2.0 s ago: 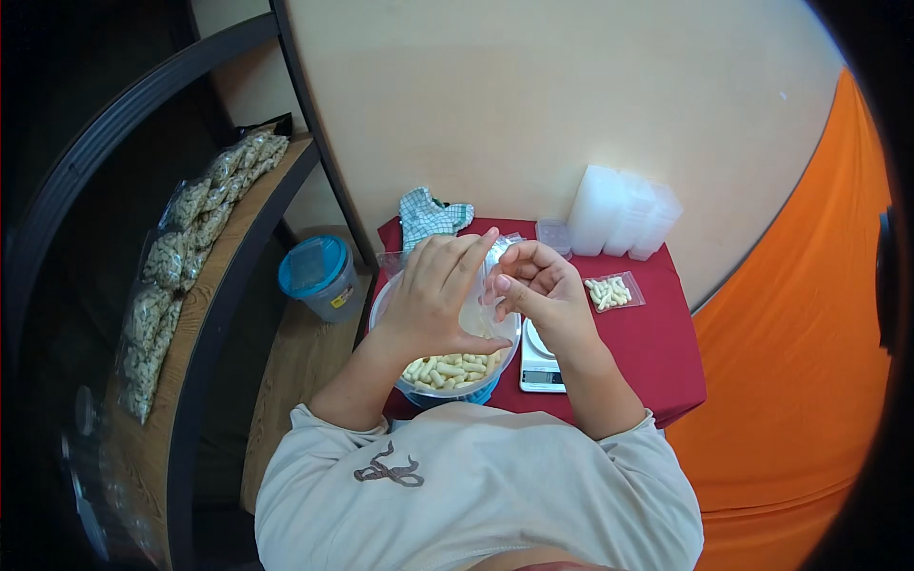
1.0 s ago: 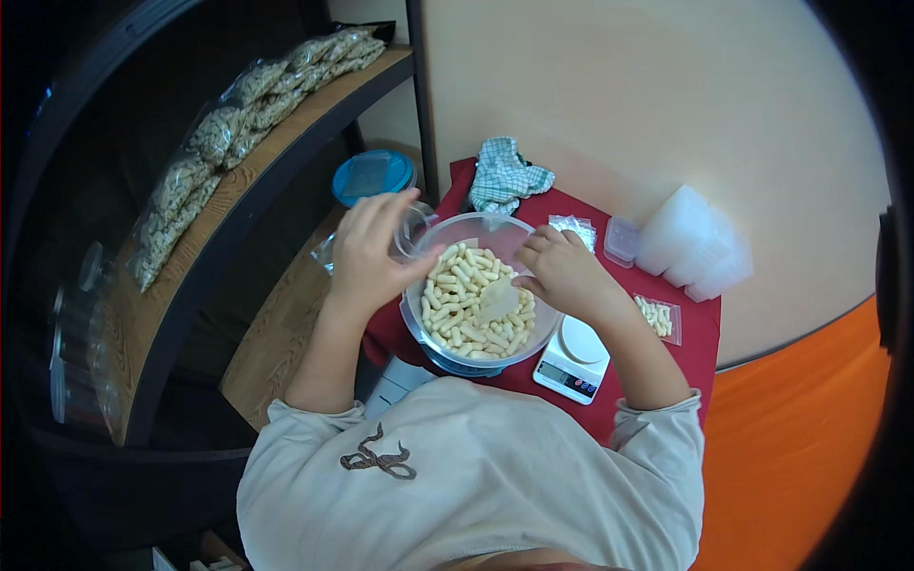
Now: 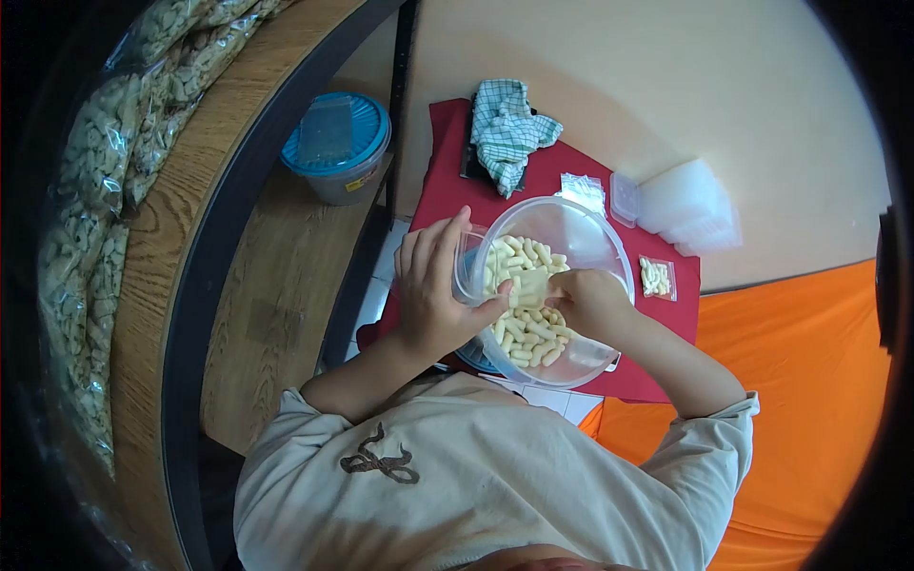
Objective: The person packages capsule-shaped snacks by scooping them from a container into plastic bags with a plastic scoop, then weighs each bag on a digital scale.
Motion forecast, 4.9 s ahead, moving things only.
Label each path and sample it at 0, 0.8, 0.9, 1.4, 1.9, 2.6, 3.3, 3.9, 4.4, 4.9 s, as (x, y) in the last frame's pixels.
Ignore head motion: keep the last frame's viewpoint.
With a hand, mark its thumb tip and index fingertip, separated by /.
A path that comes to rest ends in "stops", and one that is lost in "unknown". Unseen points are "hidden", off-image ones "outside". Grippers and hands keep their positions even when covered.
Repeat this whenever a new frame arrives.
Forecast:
clear plastic scoop: (531, 290) (582, 272) (599, 271) (643, 266) (674, 276) (576, 316) (526, 307) (611, 251) (632, 254) (666, 248)
clear zip bag: (470, 268) (506, 263) (530, 267) (604, 270) (599, 271) (514, 274) (502, 263) (508, 258) (578, 258) (572, 243)
left hand: (496, 281)/(465, 209) (526, 304)/(532, 191) (539, 308)/(559, 201) (612, 317)/(650, 225) (605, 310)/(640, 215) (537, 287)/(525, 208) (522, 278)/(508, 204) (531, 286)/(526, 177) (588, 306)/(607, 197) (584, 285)/(612, 194)
right hand: (551, 306)/(560, 295) (618, 297)/(620, 274) (637, 294)/(638, 272) (685, 289)/(681, 270) (724, 281)/(717, 273) (600, 323)/(602, 318) (540, 322)/(537, 301) (648, 281)/(641, 261) (688, 278)/(681, 260) (720, 277)/(720, 249)

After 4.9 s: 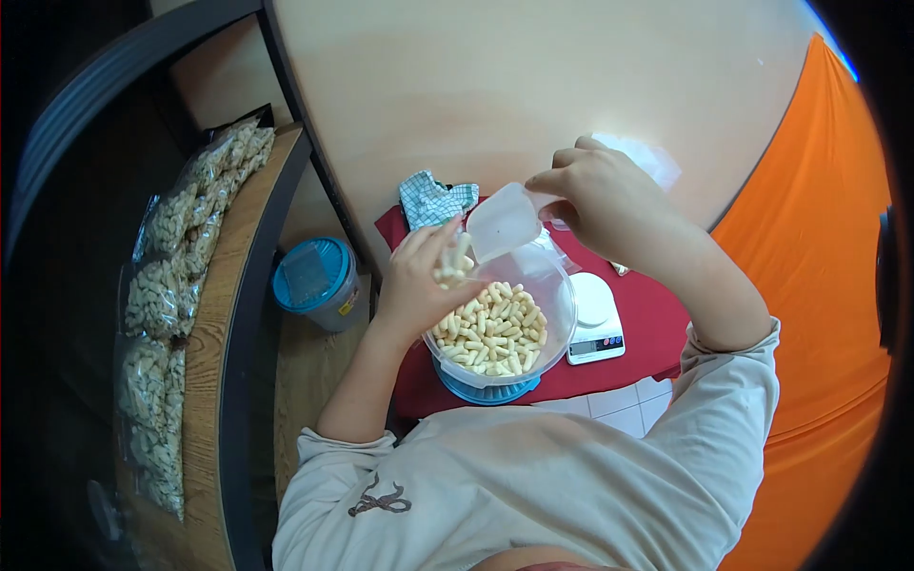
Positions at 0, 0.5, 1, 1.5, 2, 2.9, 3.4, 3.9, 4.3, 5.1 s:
clear plastic scoop: (504, 223) (526, 318) (521, 315) stops
clear zip bag: (451, 263) (372, 285) (581, 331) (660, 257) (600, 275) (604, 284) (609, 281) (669, 296) (696, 290) (714, 283)
left hand: (482, 286)/(457, 215) (286, 277)/(372, 190) (573, 324)/(615, 251) (637, 324)/(593, 256) (625, 339)/(619, 291) (589, 347)/(568, 315) (601, 332)/(586, 300) (638, 282)/(631, 279) (661, 281)/(652, 278) (677, 273)/(672, 269)
right hand: (558, 210)/(542, 192) (553, 303)/(541, 292) (621, 302)/(626, 286) (673, 237)/(677, 229) (624, 251)/(623, 249) (633, 267)/(616, 261) (619, 260)/(624, 241) (674, 280)/(682, 248) (693, 275)/(712, 255) (693, 279)/(702, 252)

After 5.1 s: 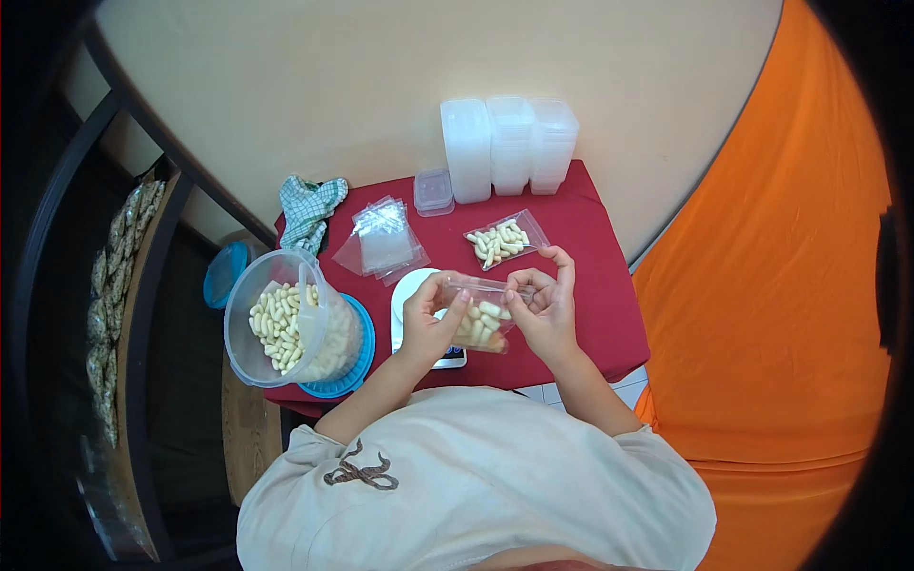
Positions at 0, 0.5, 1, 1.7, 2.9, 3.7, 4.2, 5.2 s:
clear zip bag: (478, 315) (467, 313) (464, 316) (474, 332) (504, 242) stops
clear zip bag: hidden hidden hidden hidden hidden (362, 244) (301, 351) (191, 342)
left hand: (465, 287)/(465, 279) (445, 295)/(456, 289) (446, 304)/(455, 295) (451, 313)/(459, 305) (415, 304)/(397, 252) (290, 352)/(267, 313) (253, 352)/(294, 293) (230, 358)/(166, 296)
right hand: (507, 293)/(537, 251) (489, 301)/(507, 250) (470, 308)/(482, 251) (482, 310)/(496, 263) (543, 244)/(537, 237) (363, 271)/(361, 266) (348, 361)/(328, 346) (194, 343)/(195, 333)

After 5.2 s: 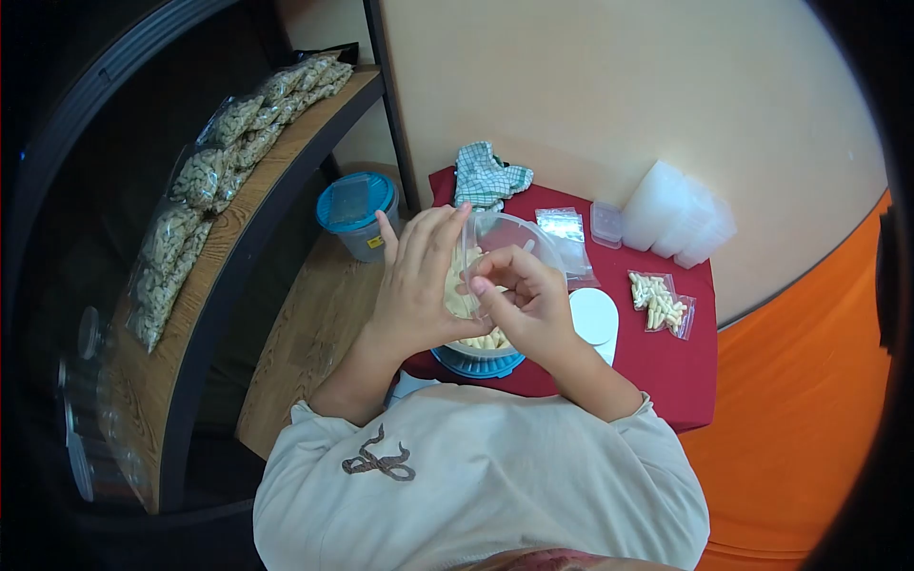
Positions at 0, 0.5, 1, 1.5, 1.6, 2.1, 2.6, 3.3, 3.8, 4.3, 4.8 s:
clear plastic scoop: (516, 296) (516, 296) (516, 296) (516, 296) (516, 296) hidden hidden (494, 311) (490, 266) (473, 298) (468, 280)
clear zip bag: (458, 278) (466, 269) (606, 310) (662, 320) (657, 317) (605, 320) (468, 297) (382, 287) (403, 298) (403, 298) (394, 289)
left hand: (495, 315)/(461, 206) (493, 314)/(482, 209) (605, 355)/(634, 257) (661, 356)/(687, 275) (658, 357)/(682, 274) (620, 360)/(625, 267) (504, 324)/(494, 243) (408, 315)/(386, 254) (425, 329)/(406, 254) (423, 329)/(407, 257) (415, 320)/(404, 253)
right hand: (473, 283)/(477, 271) (483, 281)/(484, 263) (624, 314)/(615, 299) (677, 322)/(672, 310) (670, 320)/(665, 306) (619, 324)/(624, 301) (500, 306)/(493, 285) (510, 310)/(532, 291) (509, 263)/(508, 258) (489, 305)/(490, 295) (499, 286)/(500, 277)

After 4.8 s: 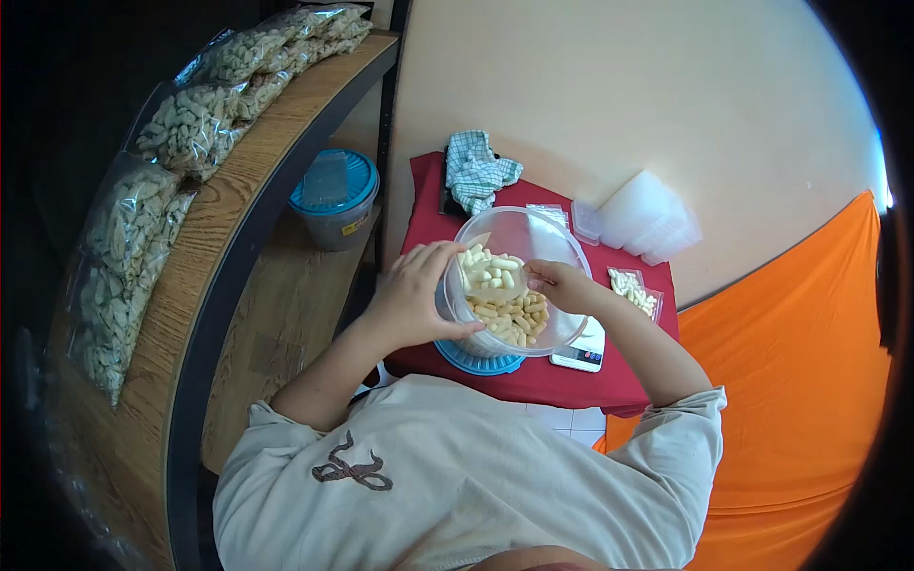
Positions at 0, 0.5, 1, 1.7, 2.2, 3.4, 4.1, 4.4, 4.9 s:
clear plastic scoop: (496, 277) (558, 250) (563, 249) (598, 251) (531, 267) (560, 253) (578, 218) (579, 203) (506, 296)
clear zip bag: (448, 290) (494, 251) (528, 253) (541, 249) (442, 226) (483, 242) (534, 232) (516, 232) (412, 229)
left hand: (472, 324)/(463, 249) (513, 287)/(523, 211) (556, 295)/(558, 230) (563, 288)/(572, 219) (491, 243)/(453, 178) (503, 272)/(496, 197) (557, 273)/(557, 192) (545, 263)/(545, 189) (410, 169)/(420, 144)
right hand: (526, 284)/(522, 273) (600, 262)/(589, 253) (608, 255)/(597, 247) (649, 257)/(645, 249) (555, 274)/(551, 263) (595, 265)/(584, 254) (634, 218)/(624, 208) (638, 206)/(630, 199) (528, 306)/(528, 299)

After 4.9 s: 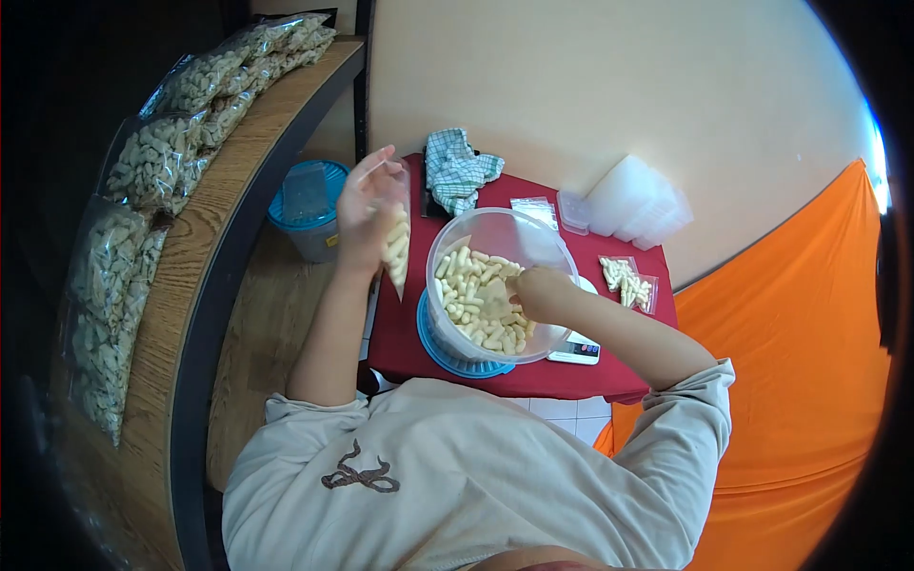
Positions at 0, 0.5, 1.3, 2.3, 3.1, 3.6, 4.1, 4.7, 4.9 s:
clear plastic scoop: (496, 297) (501, 271) (535, 226) hidden (501, 291) stops
clear zip bag: (391, 238) (429, 230) (477, 242) (603, 331) (577, 297) (577, 297) (577, 298) (614, 312) (625, 327)
left hand: (377, 181)/(390, 152) (467, 252)/(436, 177) (519, 273)/(513, 195) (674, 357)/(639, 236) (587, 353)/(595, 331) (583, 344)/(590, 319) (586, 345)/(592, 322) (623, 336)/(602, 281) (625, 350)/(615, 294)
right hand: (518, 306)/(518, 298) (550, 261)/(537, 250) (602, 233)/(592, 212) (665, 297)/(658, 292) (614, 290)/(601, 299) (617, 289)/(604, 295) (613, 288)/(603, 288) (634, 331)/(647, 303) (642, 354)/(645, 275)

